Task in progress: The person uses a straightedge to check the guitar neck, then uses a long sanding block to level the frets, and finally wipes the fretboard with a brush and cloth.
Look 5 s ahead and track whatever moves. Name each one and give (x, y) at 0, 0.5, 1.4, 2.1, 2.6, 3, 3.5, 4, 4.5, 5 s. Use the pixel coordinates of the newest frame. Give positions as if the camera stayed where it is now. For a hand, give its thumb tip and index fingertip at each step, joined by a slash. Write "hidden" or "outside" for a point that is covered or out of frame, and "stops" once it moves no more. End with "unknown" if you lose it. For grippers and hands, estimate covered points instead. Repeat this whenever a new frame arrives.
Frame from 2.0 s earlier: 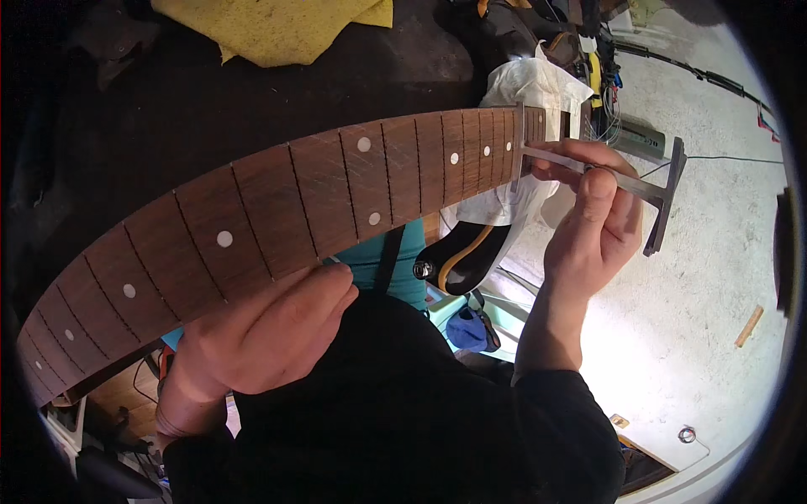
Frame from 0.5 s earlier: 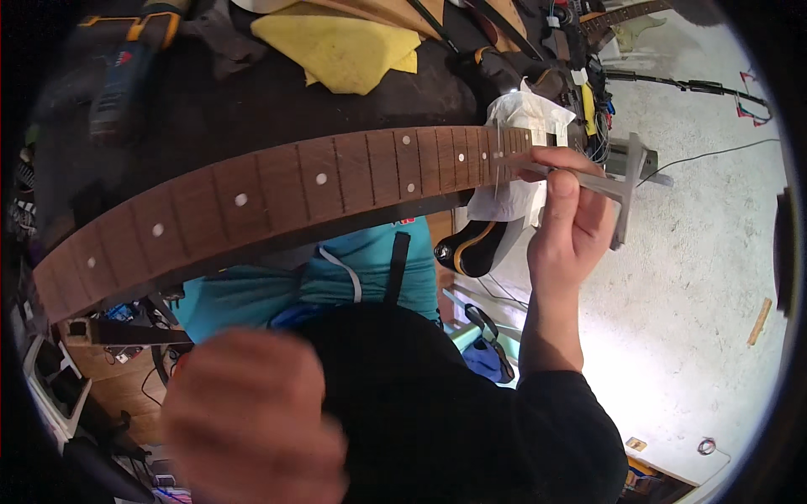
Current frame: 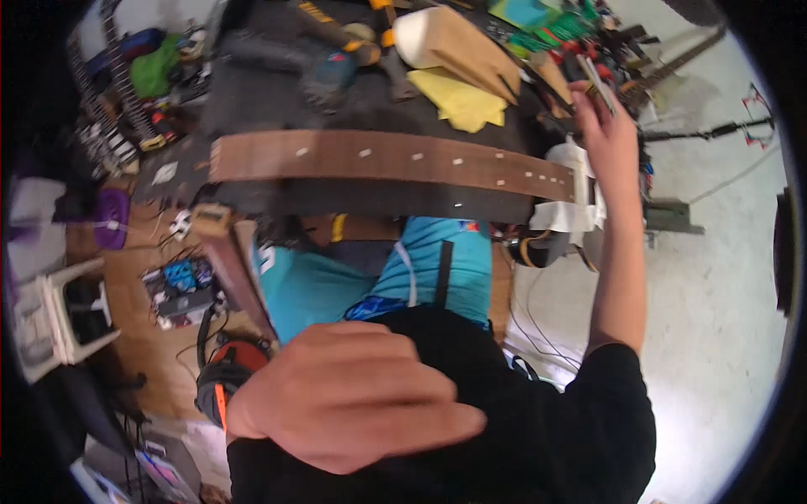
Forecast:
metal T-shaped radius gauge: (596, 86) (578, 83) (555, 80) stops
long reddish-brown sanding beam: (242, 287) (242, 287) (188, 283) (524, 125) (460, 136) (443, 147) (420, 148) (401, 144) (415, 153) (424, 174)
left hand: (424, 422)/(463, 415) (342, 339)/(352, 326) (249, 340)/(219, 318) (459, 211)/(515, 69) (418, 173)/(454, 94) (422, 170)/(457, 109) (426, 164)/(453, 112) (348, 158)/(330, 89) (347, 167)/(311, 117) (321, 184)/(259, 133)
right hand: (577, 94)/(576, 87) (564, 79)/(564, 69) (624, 194)/(620, 181) (696, 184)/(682, 160) (625, 185)/(621, 164) (628, 179)/(617, 174) (618, 177)/(607, 175) (618, 177)/(606, 174) (606, 176)/(607, 171) (597, 185)/(595, 186)

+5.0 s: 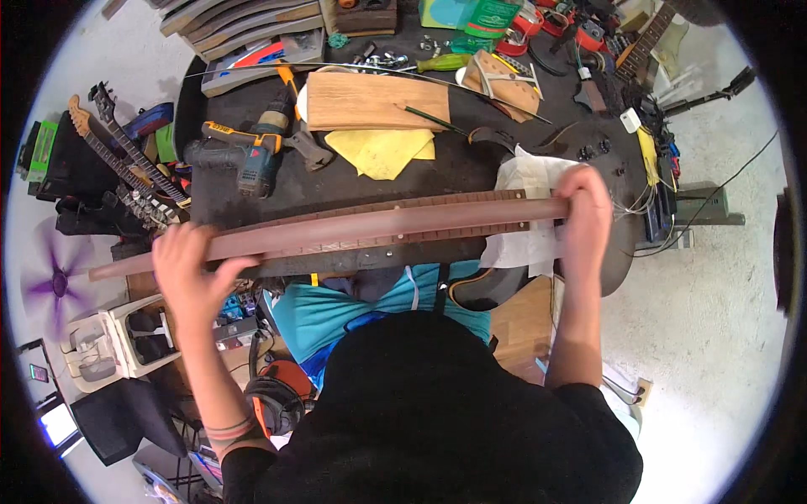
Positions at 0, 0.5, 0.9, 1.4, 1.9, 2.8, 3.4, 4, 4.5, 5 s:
long reddish-brown sanding beam: (359, 228) (356, 241) (355, 238) (383, 216) (385, 206) (393, 209) (420, 201) (377, 220) (341, 226) (328, 229)
left hand: (257, 264)/(208, 238) (241, 272)/(196, 253) (240, 275)/(195, 251) (358, 242)/(325, 207) (359, 233)/(325, 199) (282, 251)/(238, 228) (295, 240)/(242, 214) (217, 266)/(175, 246) (248, 261)/(199, 248) (249, 262)/(203, 244)
right hand: (574, 194)/(570, 196) (562, 203)/(554, 205) (558, 199)/(550, 200) (604, 169)/(609, 167) (606, 174)/(609, 174) (629, 165)/(633, 169) (634, 175)/(636, 175) (593, 174)/(599, 184) (614, 172)/(617, 182) (618, 169)/(623, 180)

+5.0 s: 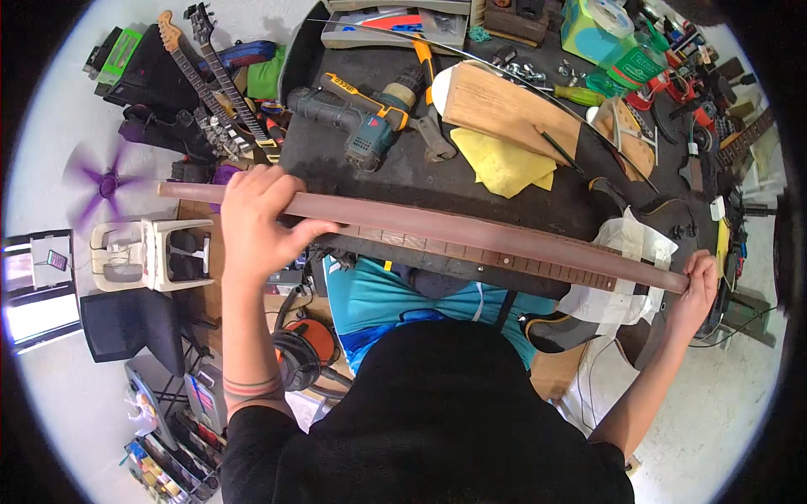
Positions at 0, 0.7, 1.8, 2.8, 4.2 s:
long reddish-brown sanding beam: (435, 226) (457, 232) (515, 233) (483, 258) (516, 257)
left hand: (341, 232)/(294, 196) (368, 234)/(326, 194) (397, 229)/(348, 189) (330, 242)/(284, 202) (340, 239)/(300, 202)
right hand: (697, 261)/(696, 273) (706, 268)/(705, 277) (708, 273)/(710, 278) (692, 278)/(687, 294) (700, 275)/(699, 286)

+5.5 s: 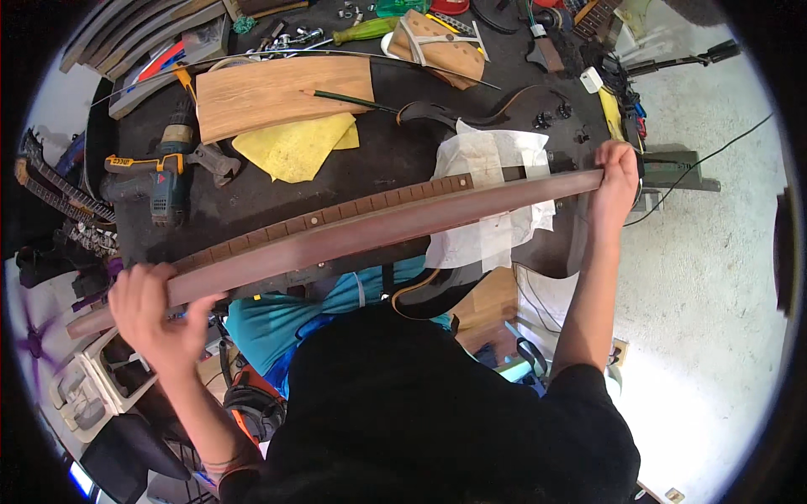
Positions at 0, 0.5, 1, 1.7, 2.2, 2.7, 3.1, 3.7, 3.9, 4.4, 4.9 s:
long reddish-brown sanding beam: (353, 236) (360, 222) (336, 220) (313, 219) (276, 231) (279, 207) (278, 224) (250, 240) (209, 270) (193, 288) (199, 279)
left hand: (216, 291)/(164, 274) (218, 284)/(160, 264) (172, 290)/(123, 279) (226, 268)/(167, 257) (189, 284)/(138, 275) (244, 264)/(185, 252) (229, 274)/(165, 271) (71, 290)/(70, 282) (58, 324)/(55, 318) (59, 324)/(56, 320) (60, 313)/(58, 307)
right hand: (607, 153)/(610, 162) (605, 144)/(607, 158) (573, 151)/(578, 157) (604, 137)/(608, 147) (582, 143)/(589, 152) (616, 143)/(614, 143) (606, 142)/(609, 153) (609, 147)/(618, 152) (573, 134)/(581, 151) (568, 152)/(575, 162) (599, 157)/(600, 164)

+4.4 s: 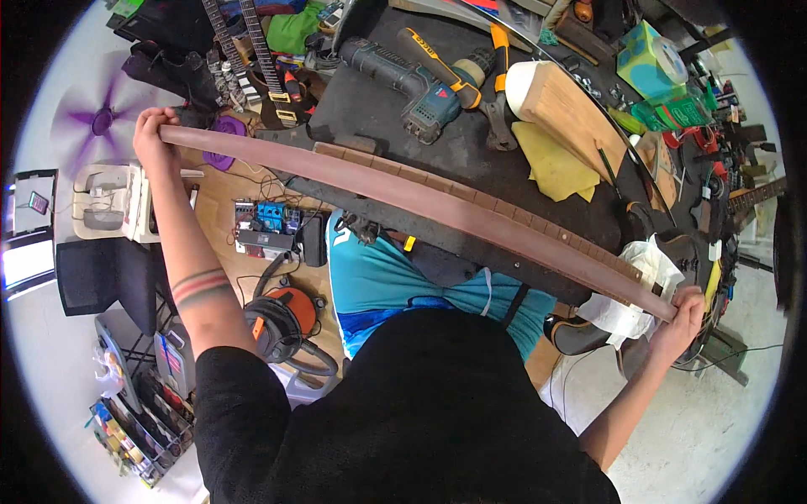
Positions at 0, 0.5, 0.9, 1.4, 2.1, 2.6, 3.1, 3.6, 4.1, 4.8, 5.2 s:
long reddish-brown sanding beam: (426, 202) (437, 200) (431, 195) (458, 187) (406, 199) (441, 187) (484, 195) (470, 205) (441, 202) (478, 179) (509, 204)
left hand: (166, 113)/(167, 107) (180, 104)/(182, 97) (175, 104)/(176, 96) (213, 93)/(216, 84) (170, 116)/(172, 107) (202, 99)/(208, 90) (238, 88)/(245, 79) (213, 94)/(220, 87) (170, 108)/(176, 100) (228, 82)/(237, 74) (224, 92)/(231, 83)
right hand: (684, 298)/(683, 308) (696, 314)/(694, 319) (691, 315)/(692, 319) (702, 327)/(705, 331) (695, 308)/(690, 318) (703, 316)/(701, 323) (712, 333)/(708, 338) (699, 328)/(701, 333) (691, 302)/(690, 311) (710, 319)/(711, 323) (713, 315)/(712, 320)

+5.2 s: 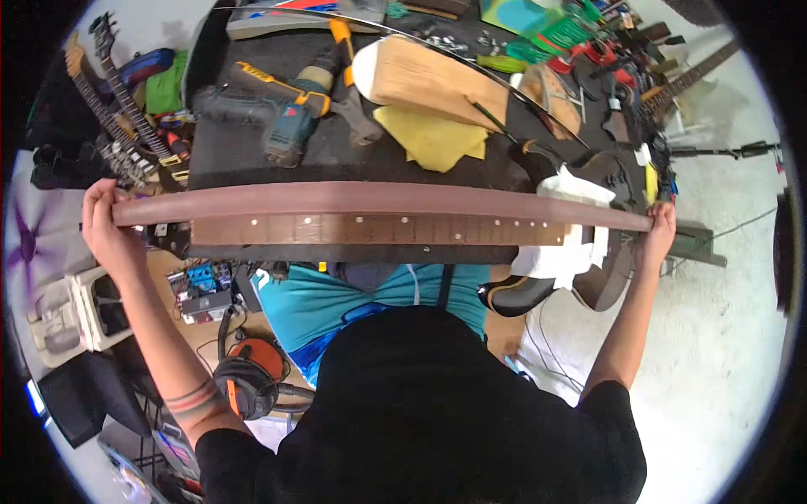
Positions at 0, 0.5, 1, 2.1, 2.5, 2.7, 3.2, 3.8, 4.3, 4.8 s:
long reddish-brown sanding beam: (385, 198) (379, 198) (315, 211) (342, 207) (350, 222) (328, 242) (360, 197) (303, 194) (354, 203) (414, 205)
left hand: (105, 195)/(108, 183) (81, 206)/(86, 194) (60, 233)/(62, 219) (99, 205)/(103, 192) (95, 211)/(100, 198) (71, 238)/(72, 225) (93, 199)/(97, 187) (76, 208)/(82, 195) (69, 220)/(71, 207) (86, 207)/(91, 195)
right hand: (657, 209)/(658, 213) (643, 199)/(644, 205) (629, 186)/(629, 196) (648, 221)/(653, 220) (653, 222)/(655, 227) (633, 212)/(633, 223) (649, 203)/(650, 212) (634, 197)/(640, 201) (633, 189)/(631, 202) (648, 206)/(649, 216)

